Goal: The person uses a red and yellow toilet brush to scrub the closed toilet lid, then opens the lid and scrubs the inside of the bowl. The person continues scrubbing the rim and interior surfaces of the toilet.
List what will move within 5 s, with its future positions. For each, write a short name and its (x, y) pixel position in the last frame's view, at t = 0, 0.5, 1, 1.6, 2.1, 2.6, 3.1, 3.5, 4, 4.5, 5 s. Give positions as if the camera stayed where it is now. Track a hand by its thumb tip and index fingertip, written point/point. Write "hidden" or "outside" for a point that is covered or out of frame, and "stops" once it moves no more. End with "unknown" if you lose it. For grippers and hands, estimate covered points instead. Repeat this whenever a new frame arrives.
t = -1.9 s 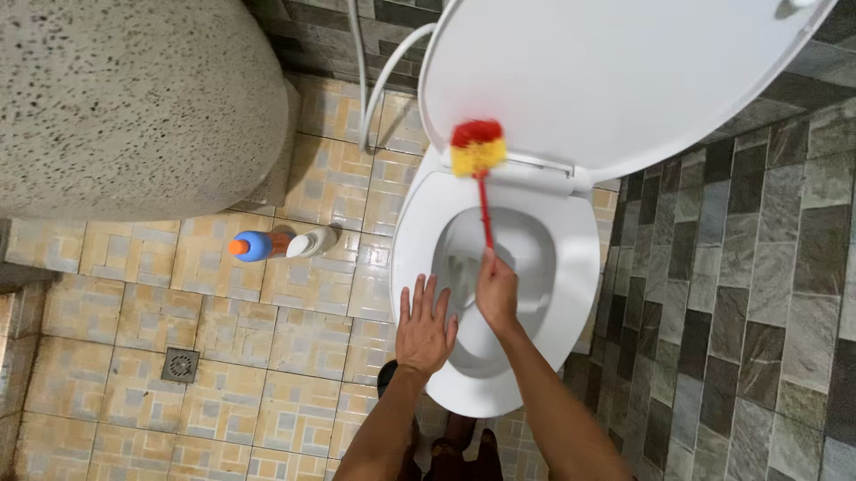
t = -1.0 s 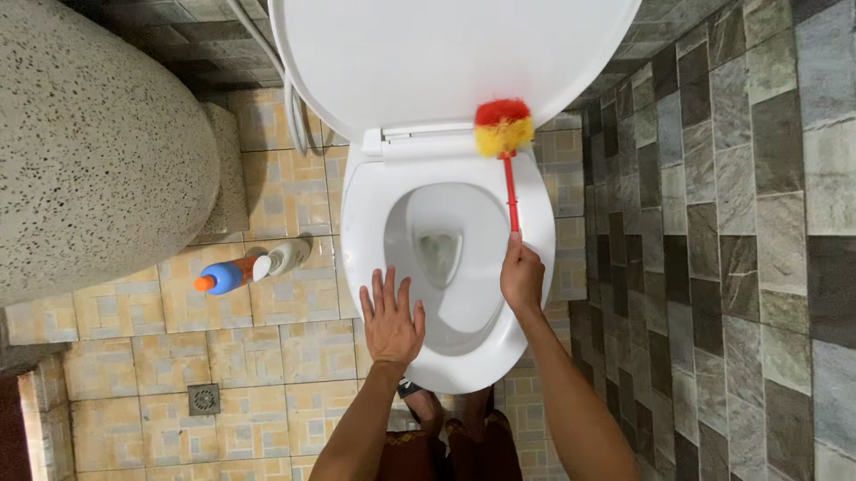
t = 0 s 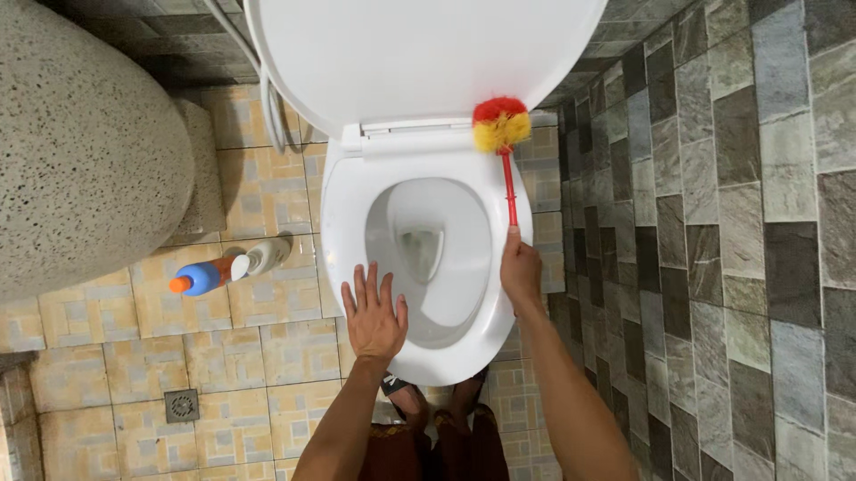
red and yellow toilet brush: (507, 162) (494, 172) (504, 163) (500, 164) (514, 160) (535, 71) (492, 152) (539, 34) outside (384, 62) outside
left hand: (399, 298)/(388, 274) (399, 298)/(386, 274) (400, 297)/(386, 274) (401, 301)/(387, 277) (406, 305)/(390, 282) (402, 304)/(388, 281) (401, 300)/(387, 276) (400, 301)/(388, 277) (380, 298)/(371, 269) (297, 280)/(281, 251) (297, 285)/(284, 258)
right hand: (512, 229)/(496, 265) (496, 235)/(495, 272) (507, 228)/(506, 265) (507, 232)/(499, 260) (513, 222)/(506, 256) (528, 157)/(516, 199) (487, 209)/(480, 250) (511, 132)/(488, 185) (430, 103)/(427, 169) (397, 148)/(402, 196) (473, 88)/(450, 150)

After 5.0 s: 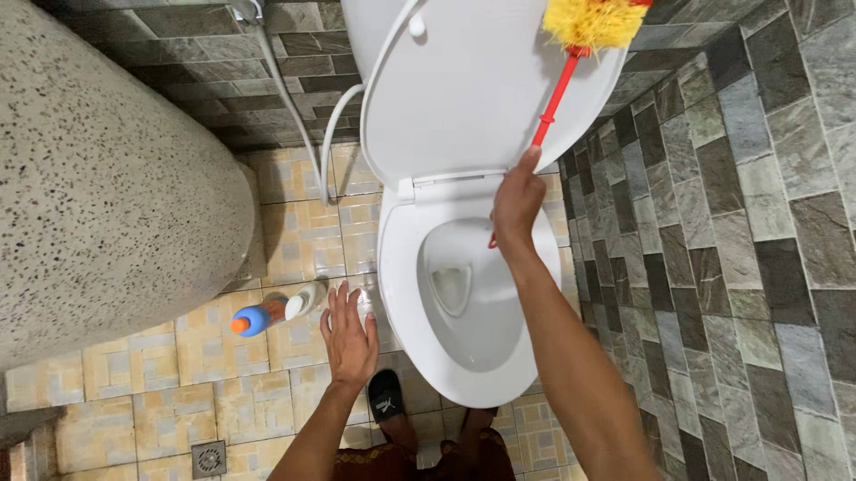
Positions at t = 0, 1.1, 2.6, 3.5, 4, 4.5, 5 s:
red and yellow toilet brush: (570, 65) (560, 68) (464, 85) (454, 101) (562, 95) (426, 125) (591, 105)
left hand: (369, 315)/(356, 291) (406, 285)/(388, 253) (403, 283)/(381, 253) (402, 285)/(380, 255) (407, 282)/(386, 253) (400, 284)/(379, 254) (415, 284)/(393, 254)
right hand: (536, 147)/(514, 195) (537, 153)/(525, 202) (481, 163)/(480, 209) (456, 180)/(452, 228) (539, 172)/(522, 217) (430, 202)/(426, 246) (567, 175)/(551, 222)

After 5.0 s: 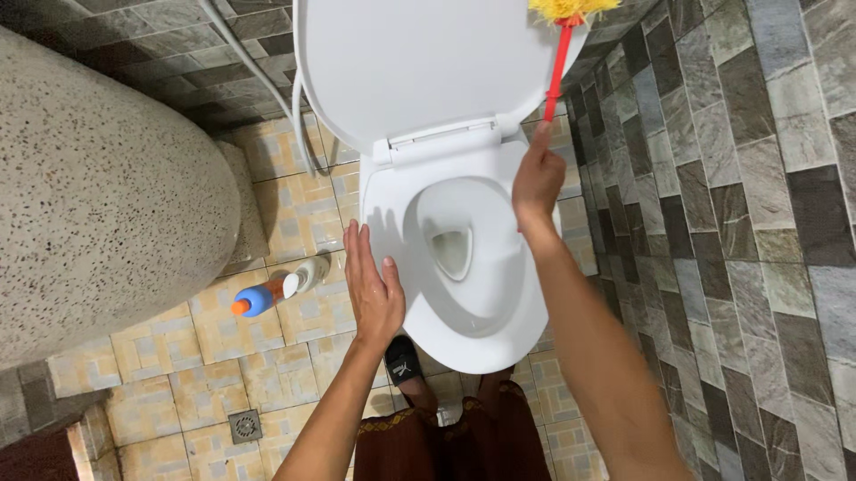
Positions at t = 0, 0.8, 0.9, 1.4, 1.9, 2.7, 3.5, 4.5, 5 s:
red and yellow toilet brush: (564, 37) (436, 64) (497, 45) (519, 48) (396, 89) (518, 75) (452, 95) (410, 118) (479, 108)
left hand: (386, 256)/(363, 227) (367, 258)/(342, 228) (375, 257)/(350, 227) (381, 255)/(358, 225) (359, 261)/(332, 233) (399, 258)/(374, 230) (392, 254)/(367, 227) (386, 249)/(362, 224) (386, 259)/(361, 234)
right hand: (544, 123)/(532, 178) (456, 144)/(460, 191) (501, 132)/(492, 186) (492, 138)/(483, 189) (415, 165)/(422, 213) (500, 152)/(485, 203) (467, 163)/(468, 207) (426, 187)/(430, 227) (489, 174)/(484, 211)

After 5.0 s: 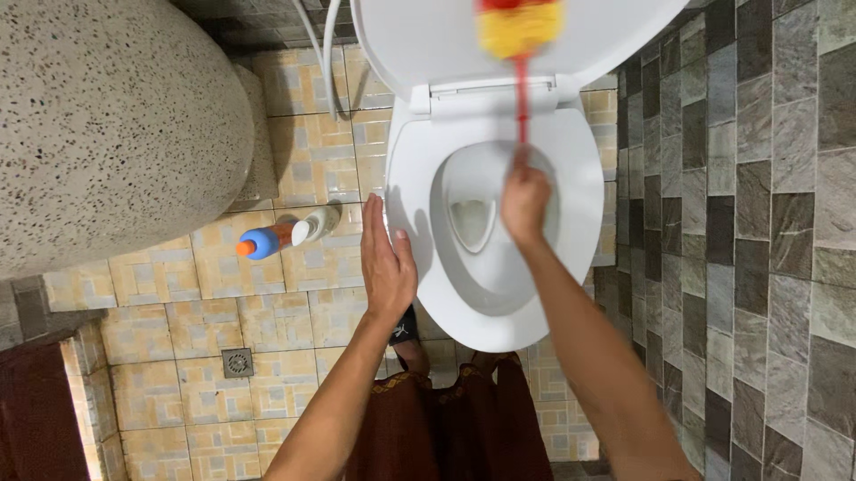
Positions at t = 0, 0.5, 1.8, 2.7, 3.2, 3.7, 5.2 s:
red and yellow toilet brush: (522, 71) (608, 75) (553, 92) (436, 130) (580, 111) (622, 3) outside
left hand: (399, 228)/(374, 198) (421, 234)/(397, 203) (437, 230)/(413, 198) (453, 230)/(431, 196) (466, 228)/(444, 197) (479, 213)/(467, 180) (453, 212)/(444, 183)
right hand: (523, 147)/(509, 189) (569, 155)/(541, 195) (549, 160)/(530, 204) (466, 193)/(462, 224) (572, 177)/(562, 219) (600, 106)/(581, 159) (558, 90)/(544, 152)

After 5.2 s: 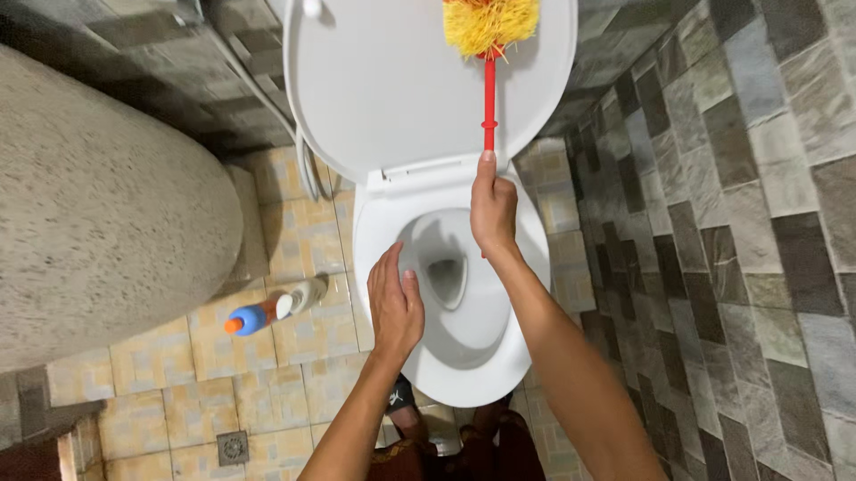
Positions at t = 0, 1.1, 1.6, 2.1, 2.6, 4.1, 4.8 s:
red and yellow toilet brush: (490, 69) (484, 69) (473, 57) (474, 172) (471, 176) (457, 152) (454, 171)
left hand: (408, 272)/(398, 244) (394, 252)/(382, 220) (392, 267)/(379, 235) (394, 290)/(384, 262) (390, 285)/(378, 257) (386, 285)/(378, 255) (372, 279)/(361, 248)
right hand: (487, 156)/(486, 209) (483, 156)/(483, 213) (470, 148)/(471, 207) (475, 228)/(476, 270) (475, 232)/(475, 274) (462, 215)/(466, 264) (461, 231)/(467, 276)

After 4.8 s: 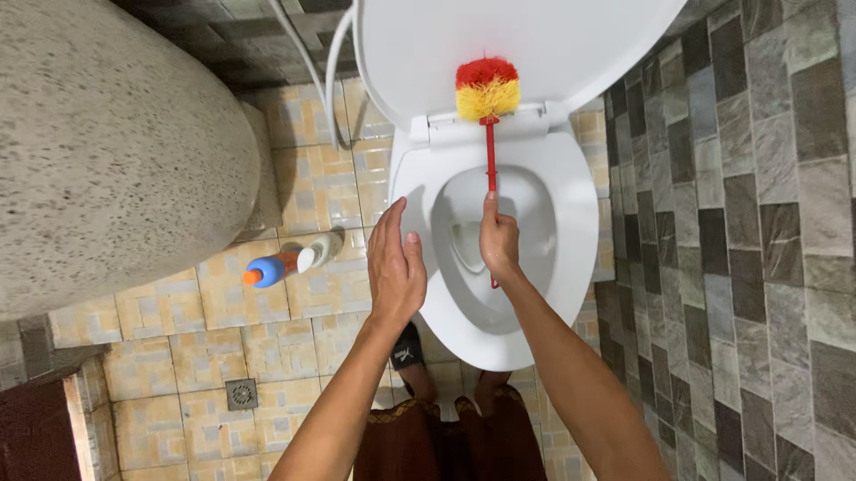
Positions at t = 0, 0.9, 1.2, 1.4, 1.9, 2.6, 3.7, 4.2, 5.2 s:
red and yellow toilet brush: (490, 131) (493, 26) (479, 104) (472, 129) (466, 137) (454, 57) (433, 137) (440, 73) (438, 143)
left hand: (411, 232)/(400, 201) (394, 235)/(381, 202) (401, 242)/(391, 215) (406, 242)/(396, 217) (395, 230)/(385, 202) (366, 221)/(351, 187) (366, 239)/(354, 210) (359, 220)/(343, 186) (395, 239)/(383, 214)
right hand: (492, 192)/(493, 237) (489, 118)/(492, 181) (480, 170)/(485, 216) (475, 189)/(477, 230) (471, 195)/(472, 239) (456, 135)/(462, 195) (443, 193)/(452, 238) (448, 147)/(453, 204) (450, 193)/(457, 238)

